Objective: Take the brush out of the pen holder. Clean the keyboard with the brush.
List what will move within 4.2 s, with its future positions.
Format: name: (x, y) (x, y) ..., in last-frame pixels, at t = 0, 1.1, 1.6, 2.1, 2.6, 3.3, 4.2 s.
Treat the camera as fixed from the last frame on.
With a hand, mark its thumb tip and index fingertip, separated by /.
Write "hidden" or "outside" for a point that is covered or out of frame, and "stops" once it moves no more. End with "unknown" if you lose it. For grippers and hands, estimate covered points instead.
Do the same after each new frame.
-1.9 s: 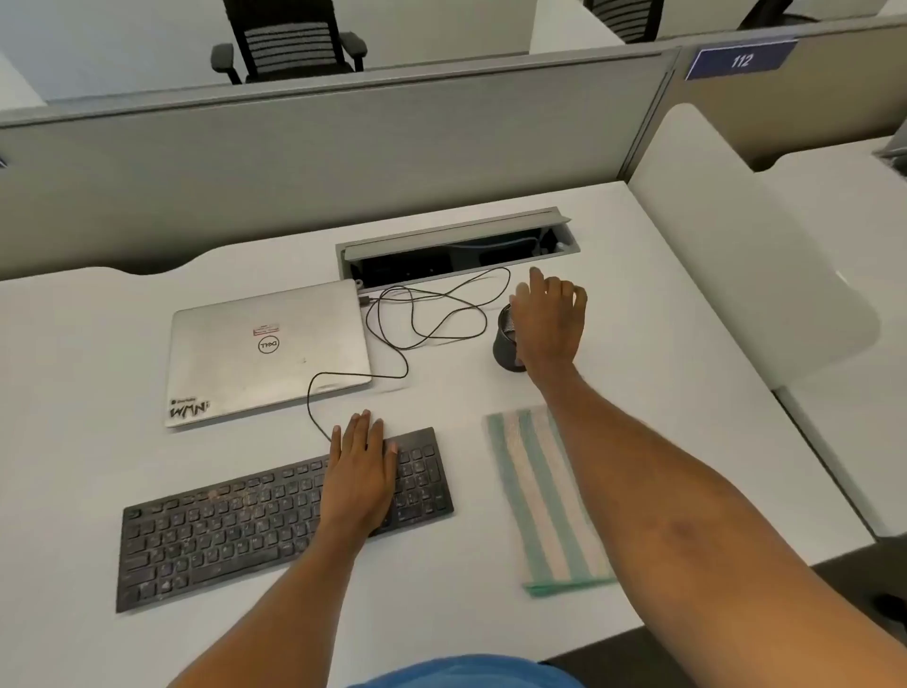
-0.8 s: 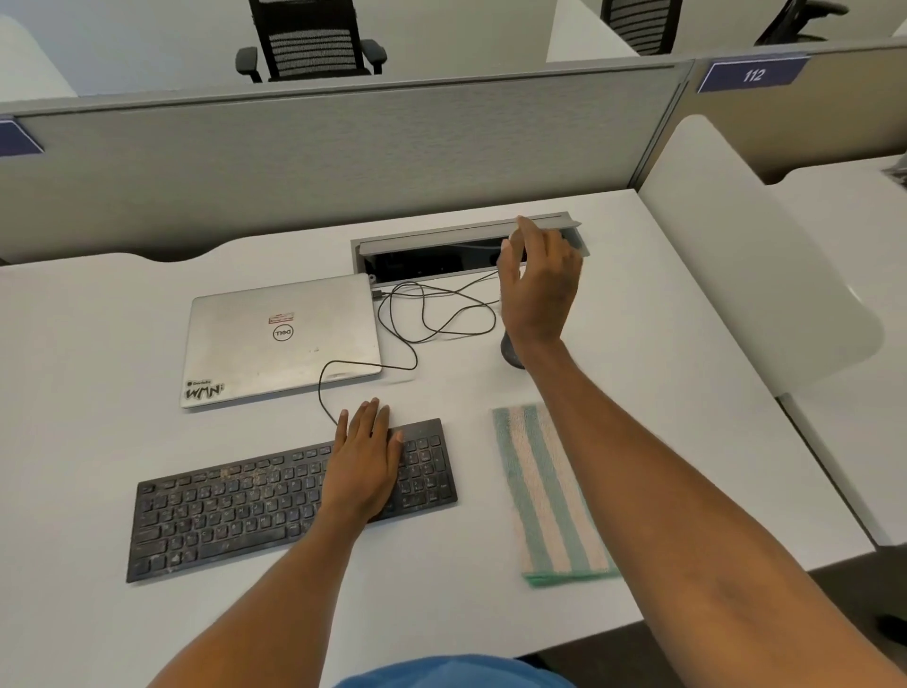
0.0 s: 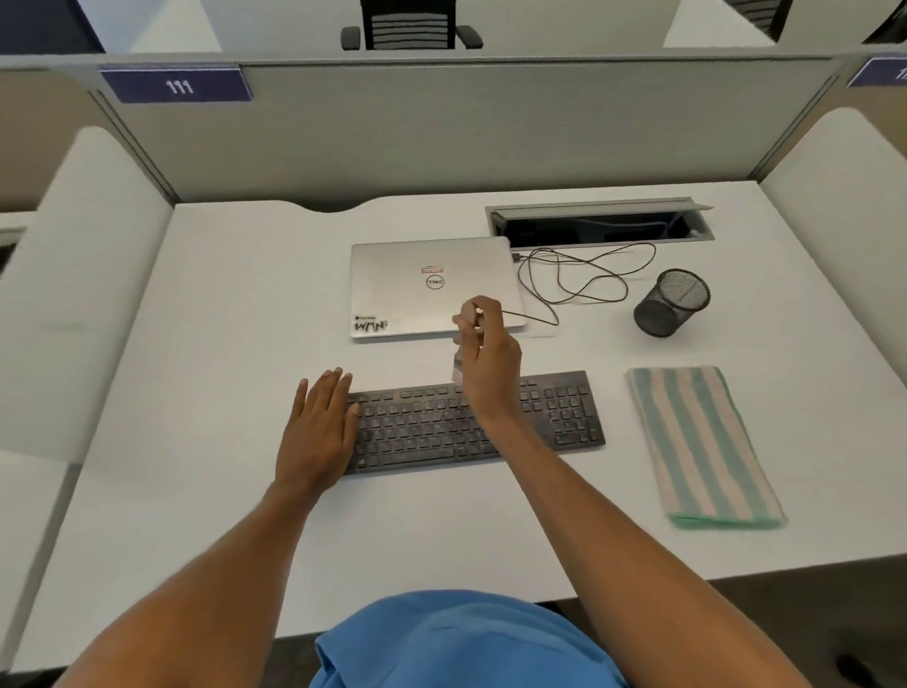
small paintbrush: (463, 350) (339, 374) (306, 380) (303, 378) (314, 382) (299, 393) (317, 388)
left hand: (347, 406)/(342, 378) (285, 451)/(276, 417) stops
right hand: (466, 322)/(464, 313) (363, 357)/(360, 342) (317, 371)/(306, 372) (316, 372)/(303, 370) (328, 374)/(312, 370) (315, 387)/(299, 385) (332, 380)/(315, 380)

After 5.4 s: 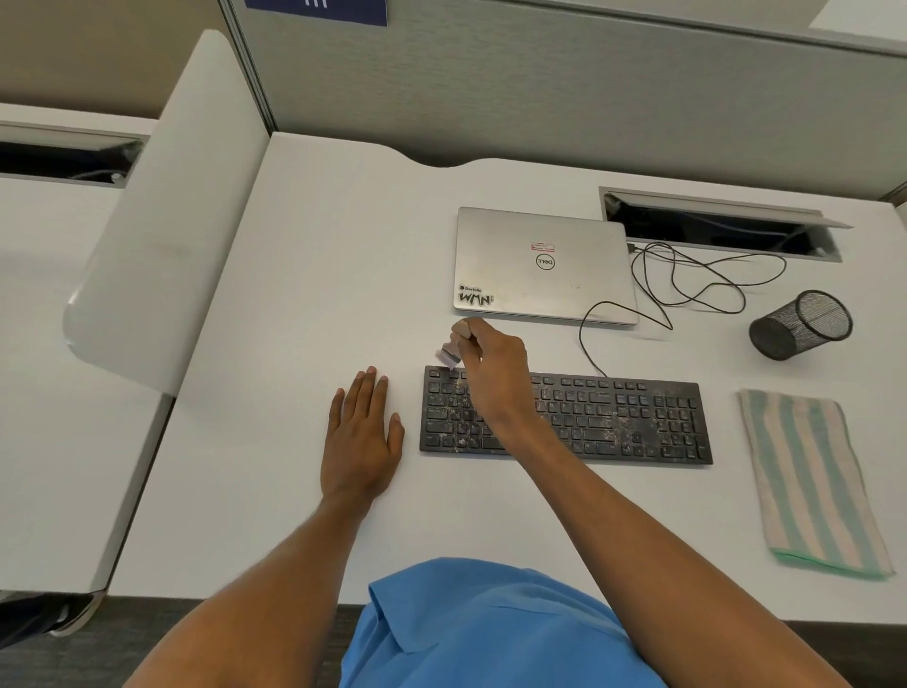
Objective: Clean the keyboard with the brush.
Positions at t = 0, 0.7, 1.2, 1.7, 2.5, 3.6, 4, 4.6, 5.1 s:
small paintbrush: (453, 346) (463, 363) (463, 363) (444, 370) (459, 364) (429, 369) (437, 374) (437, 373) (425, 377)
right hand: (466, 341)/(467, 355) (475, 348)/(480, 368) (474, 351)/(482, 371) (454, 362)/(441, 364) (465, 363)/(451, 359) (444, 375)/(422, 377) (453, 371)/(438, 375) (451, 377)/(434, 382) (432, 367)/(423, 371)

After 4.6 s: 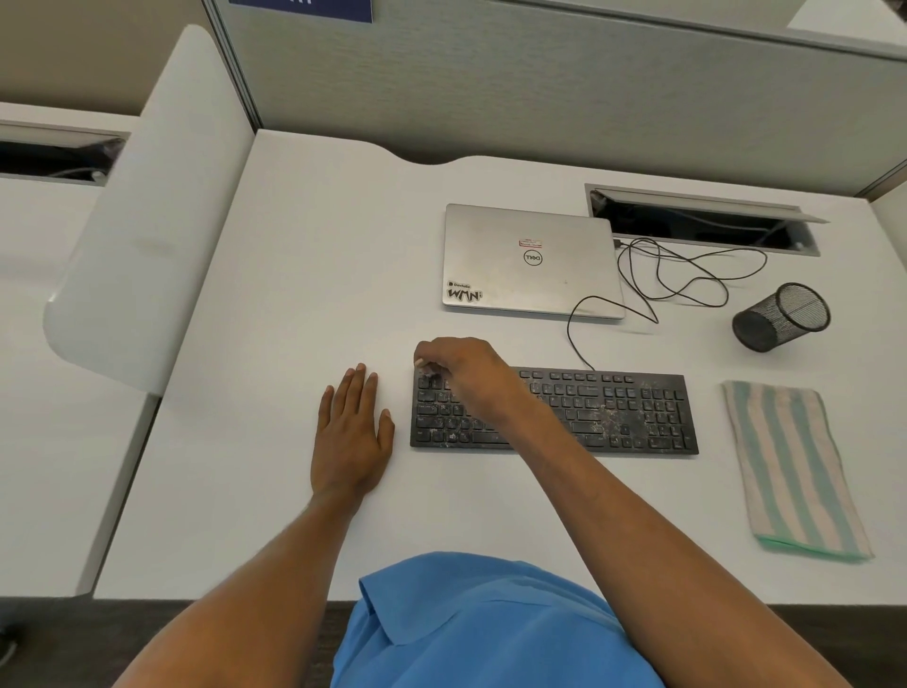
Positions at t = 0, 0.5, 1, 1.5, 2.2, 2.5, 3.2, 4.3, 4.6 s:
small paintbrush: (427, 367) (414, 371) (421, 374) (430, 373) (445, 361) (445, 377) (447, 361) (458, 367) (450, 371)
right hand: (440, 371)/(423, 376) (421, 362)/(413, 366) (428, 364)/(419, 369) (444, 363)/(435, 368) (455, 346)/(462, 367) (449, 351)/(458, 373) (452, 340)/(457, 363) (464, 346)/(471, 370) (461, 348)/(462, 367)

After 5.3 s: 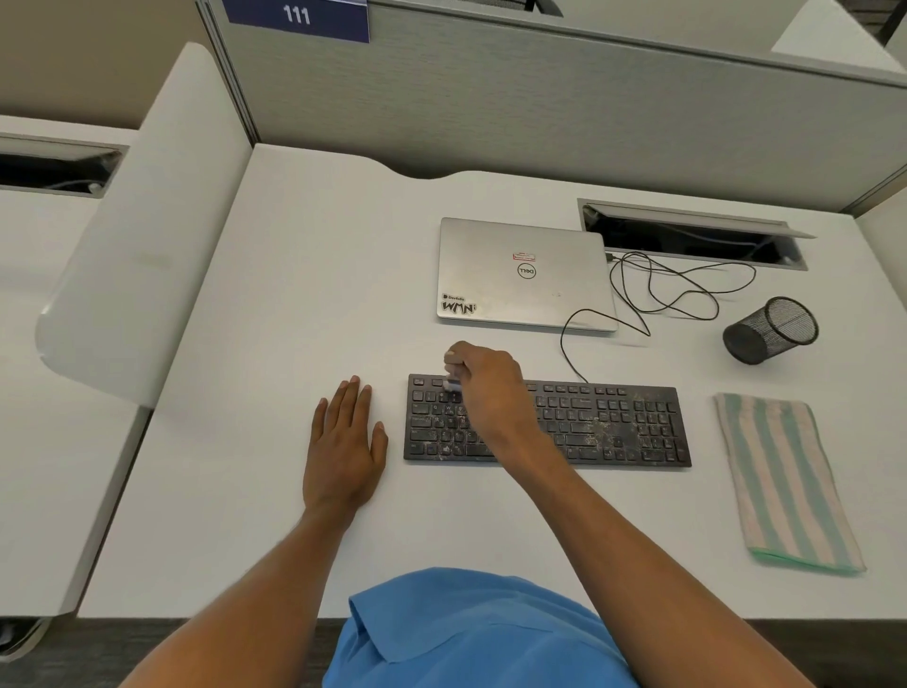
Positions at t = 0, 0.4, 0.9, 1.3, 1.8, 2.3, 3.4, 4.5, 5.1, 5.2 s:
small paintbrush: (453, 374) (435, 379) (421, 374) (450, 373) (475, 380) (408, 404) (436, 408) (439, 399) (448, 397) (450, 405)
right hand: (462, 368)/(449, 374) (450, 371)/(439, 377) (436, 366)/(427, 374) (461, 364)/(452, 376) (475, 364)/(482, 385) (405, 397)/(408, 405) (445, 385)/(452, 413) (448, 381)/(456, 410) (461, 380)/(466, 410) (464, 383)/(470, 413)

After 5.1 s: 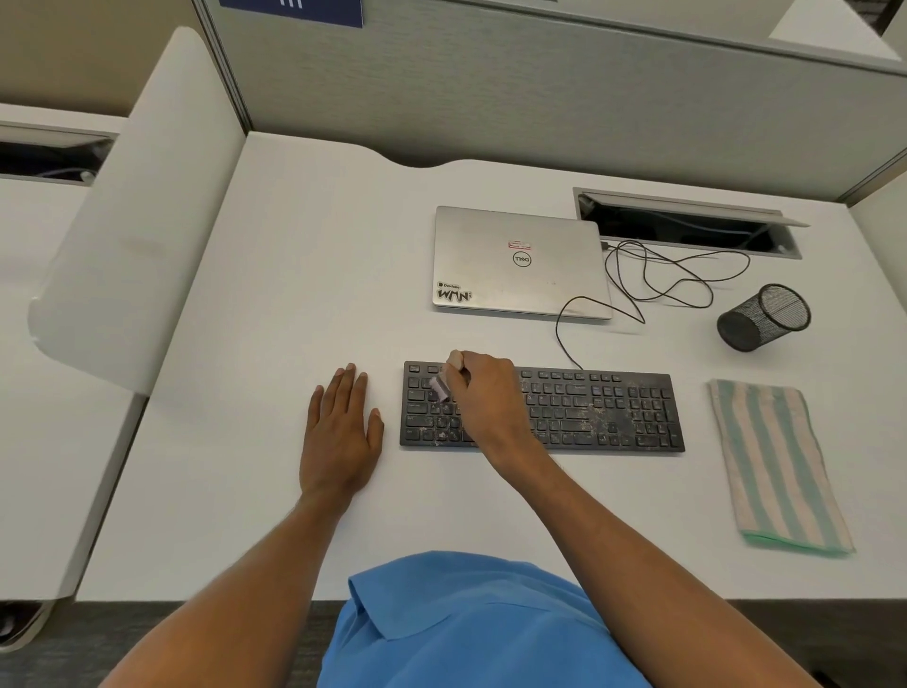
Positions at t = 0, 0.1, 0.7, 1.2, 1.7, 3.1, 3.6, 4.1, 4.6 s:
small paintbrush: (442, 382) (445, 389) (442, 383) (410, 378) (421, 384) (415, 392) (445, 379) (448, 400) (457, 393)
right hand: (456, 365)/(461, 395) (459, 368)/(465, 397) (456, 365)/(463, 397) (418, 367)/(426, 393) (432, 365)/(433, 387) (420, 377)/(419, 391) (456, 359)/(455, 379) (457, 370)/(461, 397) (468, 363)/(470, 390)

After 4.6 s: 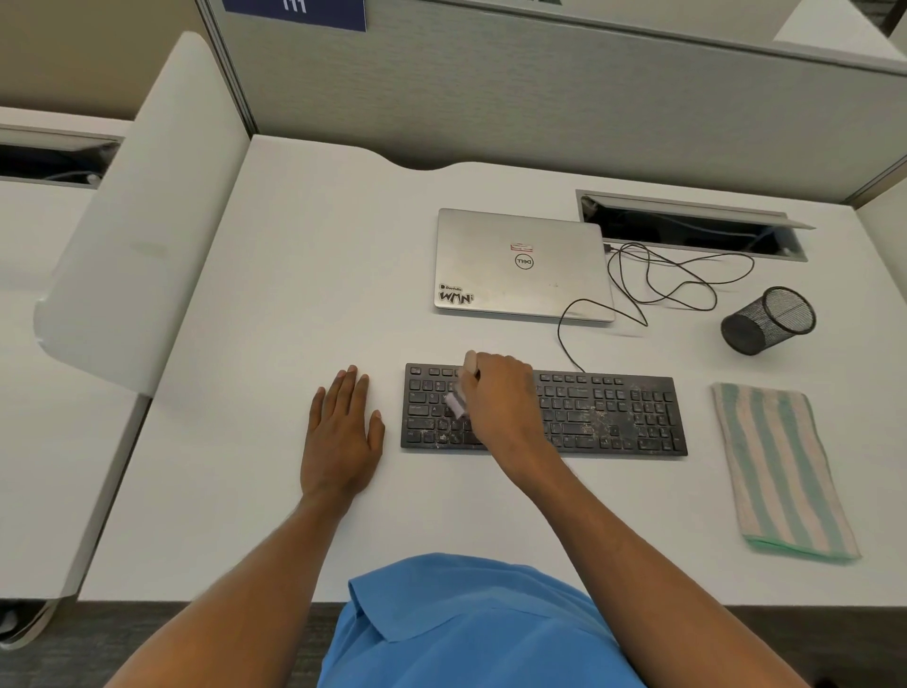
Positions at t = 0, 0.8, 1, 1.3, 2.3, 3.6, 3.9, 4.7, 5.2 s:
small paintbrush: (458, 396) (457, 378) (457, 391) (468, 375) (443, 385) (444, 364) (481, 368) (459, 382) (441, 388)
right hand: (468, 365)/(470, 392) (469, 359)/(472, 389) (470, 372)/(473, 401) (480, 357)/(483, 387) (461, 376)/(448, 377) (461, 351)/(452, 369) (501, 356)/(487, 369) (470, 372)/(466, 380) (445, 373)/(452, 394)

